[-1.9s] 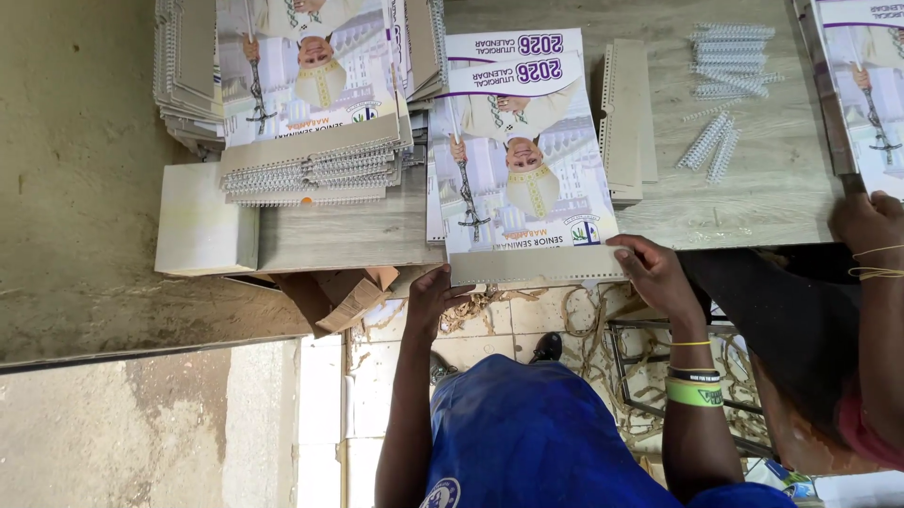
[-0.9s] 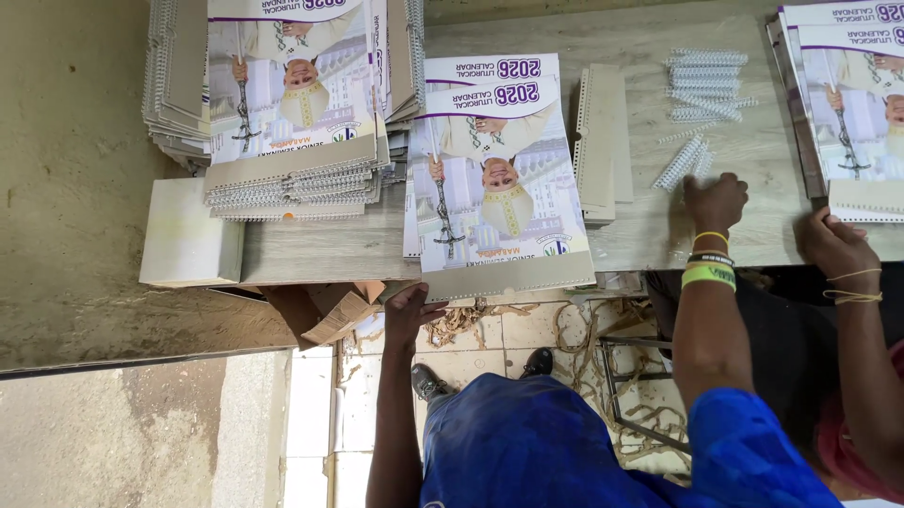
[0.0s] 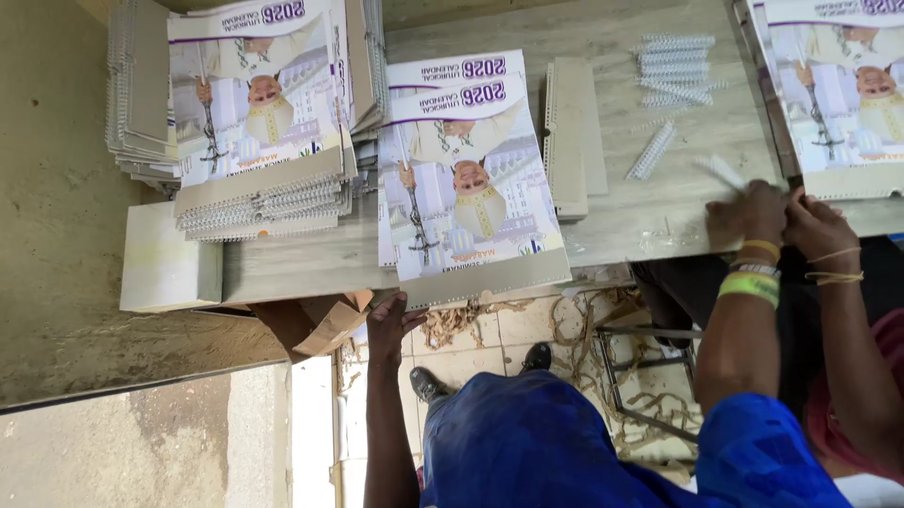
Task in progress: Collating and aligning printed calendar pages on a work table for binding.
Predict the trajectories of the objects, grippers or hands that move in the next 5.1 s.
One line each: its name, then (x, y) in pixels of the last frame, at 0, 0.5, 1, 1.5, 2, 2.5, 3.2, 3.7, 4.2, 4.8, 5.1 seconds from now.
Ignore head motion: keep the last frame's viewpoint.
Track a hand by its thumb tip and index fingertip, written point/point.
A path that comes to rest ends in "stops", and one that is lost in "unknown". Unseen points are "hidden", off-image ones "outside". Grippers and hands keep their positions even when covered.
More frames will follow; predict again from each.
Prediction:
white wire binding coil: (726, 175) (703, 168) (708, 177) (697, 170) (759, 139) (634, 197) (408, 323) (416, 318) (427, 312) stops
left hand: (406, 296)/(409, 299) (404, 297)/(406, 294) (405, 295)/(406, 295) (408, 297)/(410, 295) (409, 298)/(412, 295) (408, 298)/(416, 298) (407, 297)/(416, 296) (423, 307)/(415, 292) (423, 306)/(418, 295) (429, 296)/(423, 296) (448, 298)/(451, 298)
right hand: (709, 208)/(739, 205) (705, 179)/(708, 181) (698, 206)/(730, 211) (698, 180)/(716, 182) (750, 137)/(749, 141) (638, 183)/(631, 177) (421, 313)/(421, 312) (414, 311)/(431, 315) (463, 291)/(482, 300) (479, 273)/(480, 310) (539, 282)/(535, 290)

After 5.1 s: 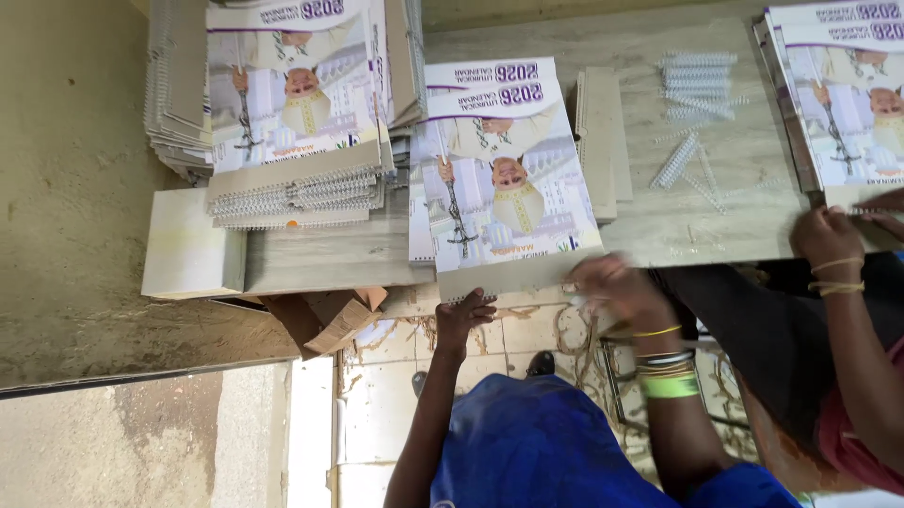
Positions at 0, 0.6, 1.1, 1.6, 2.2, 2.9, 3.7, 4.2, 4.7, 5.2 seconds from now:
2026 liturgical calendar: (510, 186) (502, 188) (504, 188) (508, 188) (508, 187) (506, 186) (508, 187) (542, 193) (343, 36) (281, 85)
punched grey cardboard strip: (521, 274) (512, 274) (514, 274) (516, 276) (515, 276) (514, 273) (517, 275) (540, 284) (354, 178) (282, 161)
white wire binding coil: hidden (707, 194) (594, 243) (549, 291) (556, 291) (566, 285) (562, 286) (585, 306) hidden hidden
left hand: (481, 292)/(482, 293) (469, 291)/(471, 293) (497, 285)/(506, 294) (512, 279)/(511, 282) (527, 291)/(521, 289) (530, 290)/(521, 286) (531, 290)/(528, 288) (476, 295)/(474, 289) (256, 208)/(265, 232) (228, 172)/(233, 190)
right hand: (579, 277)/(574, 284) (688, 202)/(697, 202) (601, 249)/(585, 248) (549, 287)/(542, 288) (536, 279)/(544, 281) (547, 280)/(554, 291) (587, 269)/(572, 287) (612, 298)/(585, 332) (449, 182)/(456, 193) (324, 147)/(319, 166)

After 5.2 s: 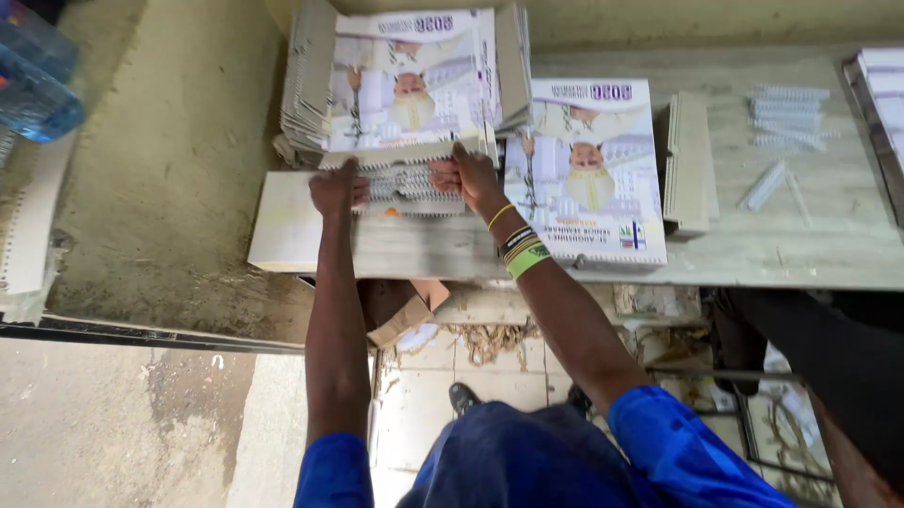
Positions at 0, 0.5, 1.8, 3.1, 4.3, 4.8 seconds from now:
left hand: (359, 160)/(358, 177) (606, 269)/(616, 239) (610, 243)/(611, 242) (608, 248)/(606, 241) (600, 239)/(602, 235) (597, 220)/(591, 219)
right hand: (454, 142)/(444, 160) (538, 295)/(530, 299) (673, 247)/(665, 246) (639, 241)/(642, 224) (628, 244)/(640, 226) (642, 229)/(667, 214)

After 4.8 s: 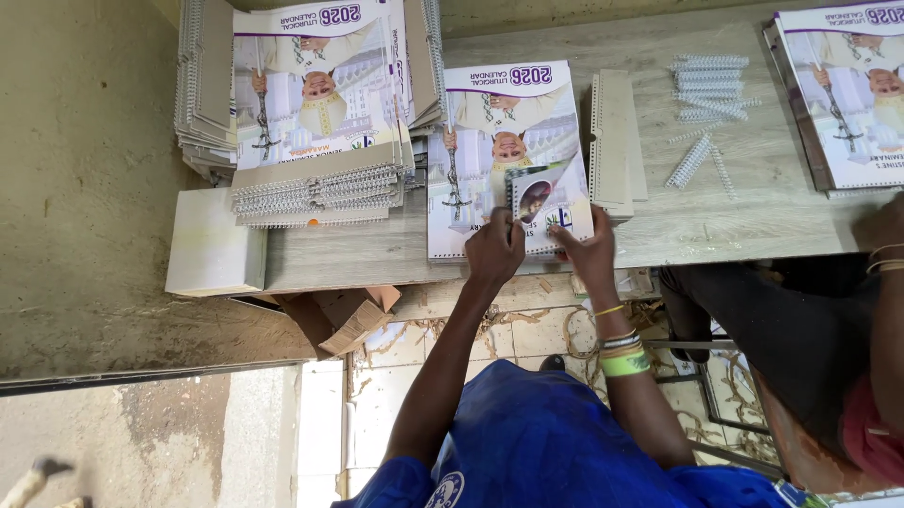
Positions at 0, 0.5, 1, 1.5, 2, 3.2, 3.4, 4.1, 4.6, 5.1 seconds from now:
2026 liturgical calendar: (507, 158) (504, 158) (524, 223) (548, 130) (549, 149) (512, 193) (512, 195) (515, 194) stops
punched grey cardboard strip: (610, 137) (610, 137) (610, 137) hidden hidden (617, 134) (616, 131) (621, 132) (568, 219) (548, 260)
left hand: (515, 221)/(510, 221) (509, 205)/(510, 200) (558, 335)/(552, 307) (459, 160)/(461, 187) (464, 177)/(461, 188) (442, 265)/(448, 265) (441, 266)/(448, 268) (450, 264)/(455, 278) (450, 268)/(457, 271) (452, 272)/(463, 274)
right hand: (559, 227)/(585, 209) (554, 222)/(540, 204) (587, 217)/(579, 200) (640, 166)/(626, 150) (638, 176)/(623, 174) (608, 210)/(604, 186) (603, 203)/(604, 182) (610, 201)/(607, 179) (654, 235)/(638, 226) (629, 255)/(619, 247)

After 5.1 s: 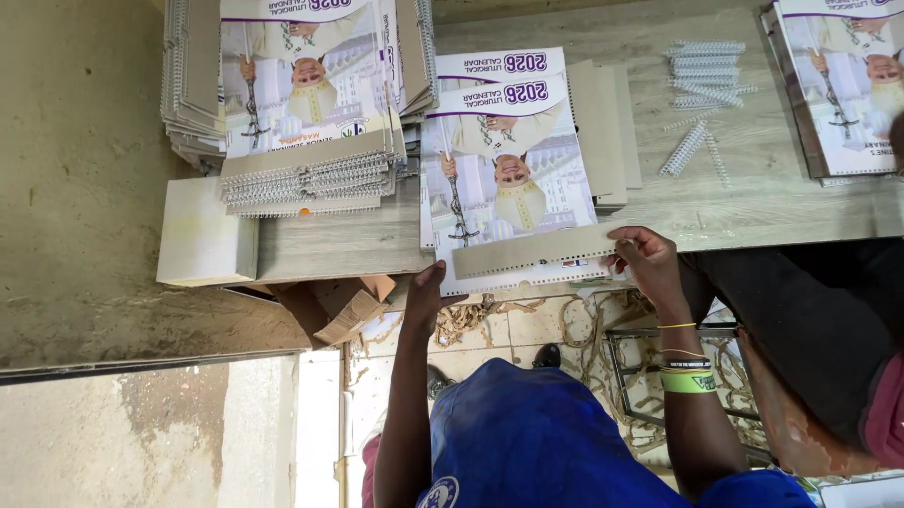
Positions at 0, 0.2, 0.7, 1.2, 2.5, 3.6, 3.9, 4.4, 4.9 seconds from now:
punched grey cardboard strip: (538, 250) (527, 260) (520, 270) (519, 270) (528, 265) (533, 263) (526, 262) (528, 255) (533, 258)
white wire binding coil: (719, 162) (719, 162) (719, 162) (719, 162) (469, 292) (481, 290) (480, 286) stops
left hand: (443, 262)/(454, 264) (441, 270)/(451, 273) (441, 278)/(452, 275) (437, 281)/(447, 273) (449, 273)/(458, 264) (475, 283)/(472, 284) (469, 278)/(467, 285) (474, 277)/(470, 276) (483, 281)/(480, 281)
right hand: (619, 244)/(609, 236) (611, 251)/(600, 245) (600, 262)/(590, 258) (695, 184)/(694, 170) (473, 283)/(479, 287) (487, 283)/(485, 292) (517, 270)/(516, 284) (516, 266)/(515, 295) (516, 271)/(514, 291)

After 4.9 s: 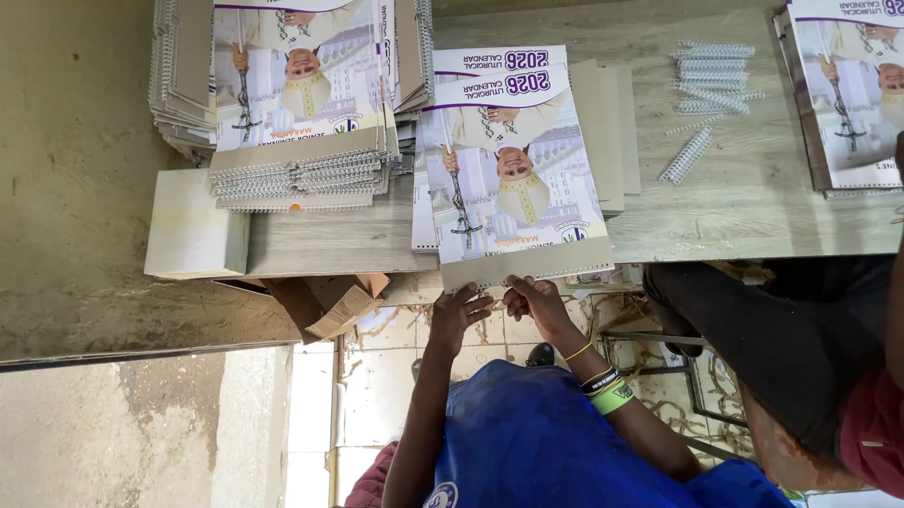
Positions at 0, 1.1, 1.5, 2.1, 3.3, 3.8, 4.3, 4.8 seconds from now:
2026 liturgical calendar: (516, 176) (503, 158) (511, 172) (517, 168) stops
punched grey cardboard strip: (527, 264) (508, 228) (525, 260) (528, 259) (526, 261) (524, 261) stops
white wire binding coil: (477, 288) (471, 225) (476, 280) (476, 281) (473, 281) (472, 282) (471, 277) (464, 276)
white wire binding coil: (685, 155) (685, 155) (683, 149) (698, 173) (716, 136) (684, 186) (666, 180) (546, 269)
left hand: (475, 285)/(473, 285) (505, 273)/(500, 262) (489, 271)/(500, 285) (489, 271)/(503, 282) (489, 272)/(501, 287) (486, 274)/(499, 286) (485, 269)/(495, 282) (517, 259)/(523, 274)
right hand: (509, 276)/(507, 296) (522, 232)/(511, 228) (679, 153)/(696, 155) (670, 163)/(686, 165) (719, 143)/(728, 131) (708, 177)/(707, 175) (670, 184)/(671, 185) (568, 272)/(544, 259)

